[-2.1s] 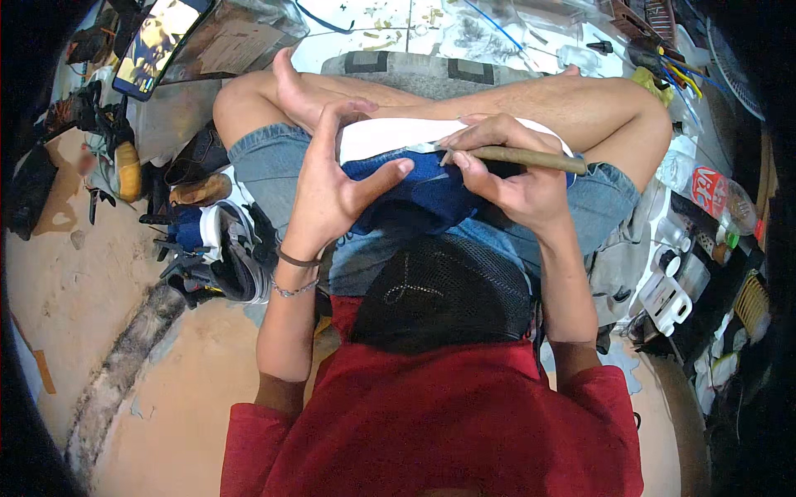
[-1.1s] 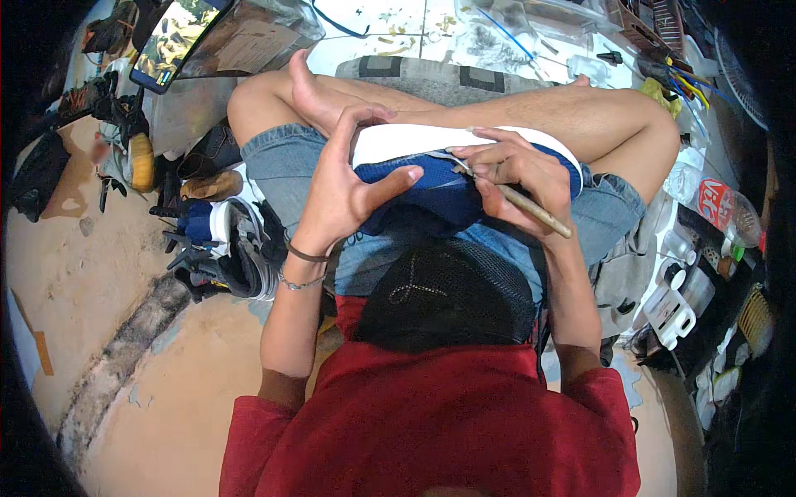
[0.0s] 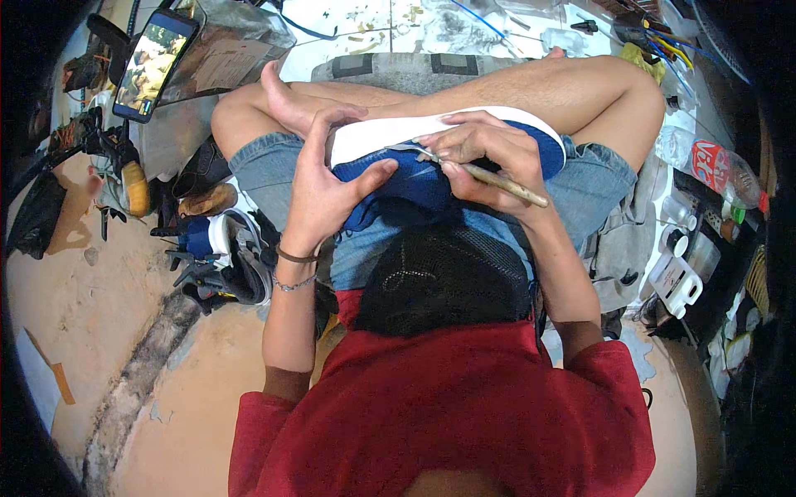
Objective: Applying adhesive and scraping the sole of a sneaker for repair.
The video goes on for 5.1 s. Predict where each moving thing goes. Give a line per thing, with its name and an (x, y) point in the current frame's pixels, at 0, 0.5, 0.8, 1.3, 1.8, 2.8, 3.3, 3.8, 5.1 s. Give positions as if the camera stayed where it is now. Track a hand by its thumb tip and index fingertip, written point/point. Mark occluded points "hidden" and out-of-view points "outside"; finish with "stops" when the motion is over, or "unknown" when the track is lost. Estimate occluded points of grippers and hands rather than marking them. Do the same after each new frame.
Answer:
navy sneaker with white sole: (433, 164) (435, 165) (432, 165) (415, 161) (431, 161) (438, 150) (423, 122) (428, 129) (431, 140)
wooden-handled palette knife: (485, 175) (486, 176) (483, 182) (482, 181) (488, 171) outside outside outside outside
left hand: (395, 165)/(360, 119) (397, 166)/(364, 122) (397, 169)/(364, 126) (396, 170)/(363, 124) (403, 159)/(377, 116) (407, 101)/(393, 113) (426, 85)/(407, 108) (423, 100)/(413, 118) (405, 163)/(426, 95)
right hand: (444, 164)/(461, 165) (446, 169)/(459, 166) (442, 173)/(456, 167) (444, 167)/(457, 161) (451, 159)/(471, 159) outside outside outside outside

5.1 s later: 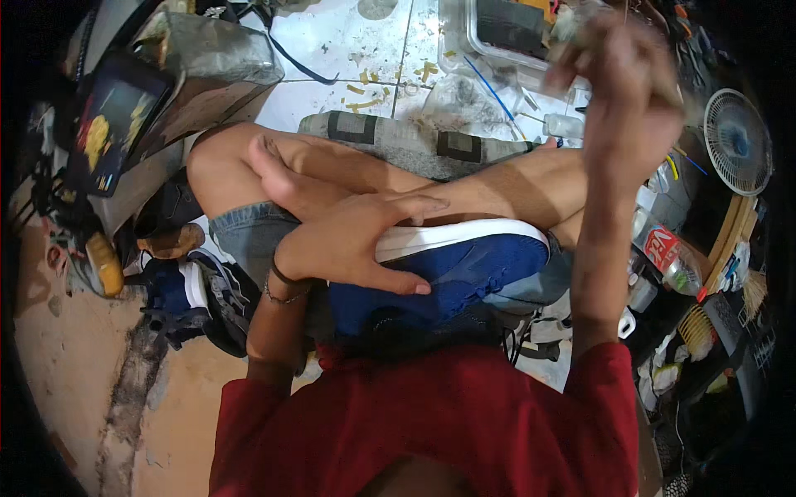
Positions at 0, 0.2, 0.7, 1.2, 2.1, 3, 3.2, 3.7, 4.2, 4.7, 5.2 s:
wooden-handled palette knife: (609, 68) (545, 205) (519, 206) (503, 236) (510, 227) (503, 224) (497, 222) (504, 223) (499, 216) (497, 216) (492, 219)
left hand: (421, 288)/(443, 206) (421, 296)/(426, 227) (430, 275)/(411, 236) (431, 269)/(407, 227) (427, 267)/(404, 225) (435, 274)/(406, 229) (433, 273)/(406, 229) (427, 268)/(404, 225) (436, 274)/(412, 230) stops
right hand: (591, 54)/(588, 38) (540, 203)/(525, 182) (506, 236)/(511, 215) (480, 266)/(487, 259) (487, 256)/(488, 250) (480, 253)/(479, 249) (472, 255)/(472, 247) (479, 251)/(478, 248) (474, 246)/(473, 242) stops

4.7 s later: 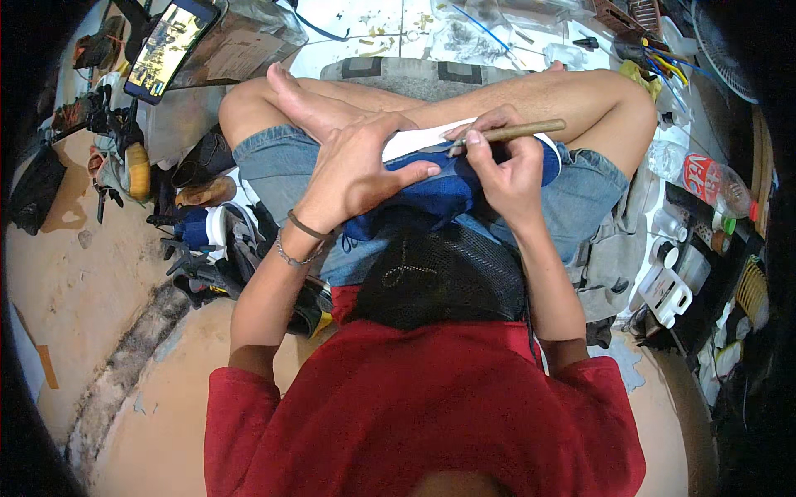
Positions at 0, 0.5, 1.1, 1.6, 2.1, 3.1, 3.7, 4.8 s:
navy sneaker with white sole: (445, 178) (449, 176) (459, 170) (465, 166) (462, 167) (447, 138) stops
wooden-handled palette knife: (505, 133) (500, 135) (364, 47) stops
blue-handled paintbrush: (488, 32) (488, 32) (473, 20) (487, 36) outside outside outside outside
left hand: (436, 170)/(410, 136) (436, 170)/(413, 134) (431, 173)/(408, 137) (439, 173)/(420, 135) (442, 171)/(424, 133) (436, 141)/(438, 123) stops
right hand: (465, 135)/(466, 135) (469, 135)/(471, 136) (483, 36)/(491, 22) (500, 47)/(499, 34) outside outside outside outside

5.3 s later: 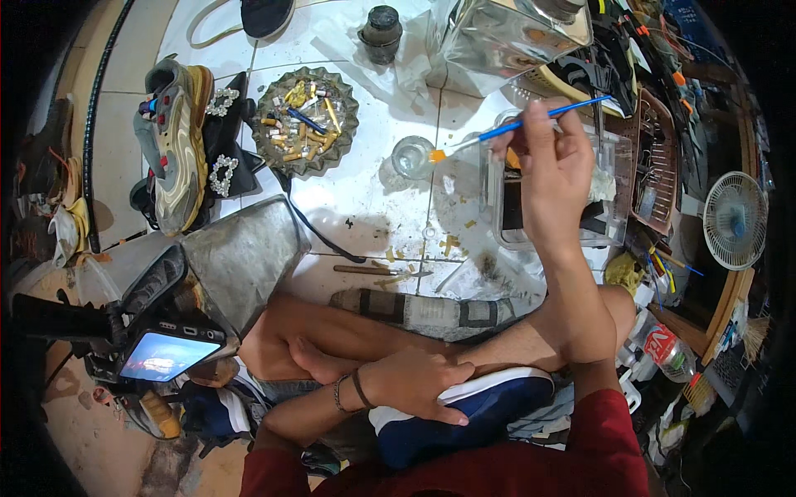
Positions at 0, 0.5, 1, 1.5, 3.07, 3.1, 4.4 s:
blue-handled paintbrush: (517, 125) (543, 138) (638, 383) (546, 415) (499, 434) (499, 435) (501, 441)
left hand: (461, 422)/(451, 382) (462, 417)/(456, 379) (446, 422)/(430, 383) (451, 418)/(442, 387) stops
right hand: (522, 106)/(513, 116) (584, 111)/(549, 121) (685, 378)/(656, 358) (543, 416)/(540, 407) (476, 427)/(483, 428) (476, 427)/(483, 429) (472, 435)/(479, 434)

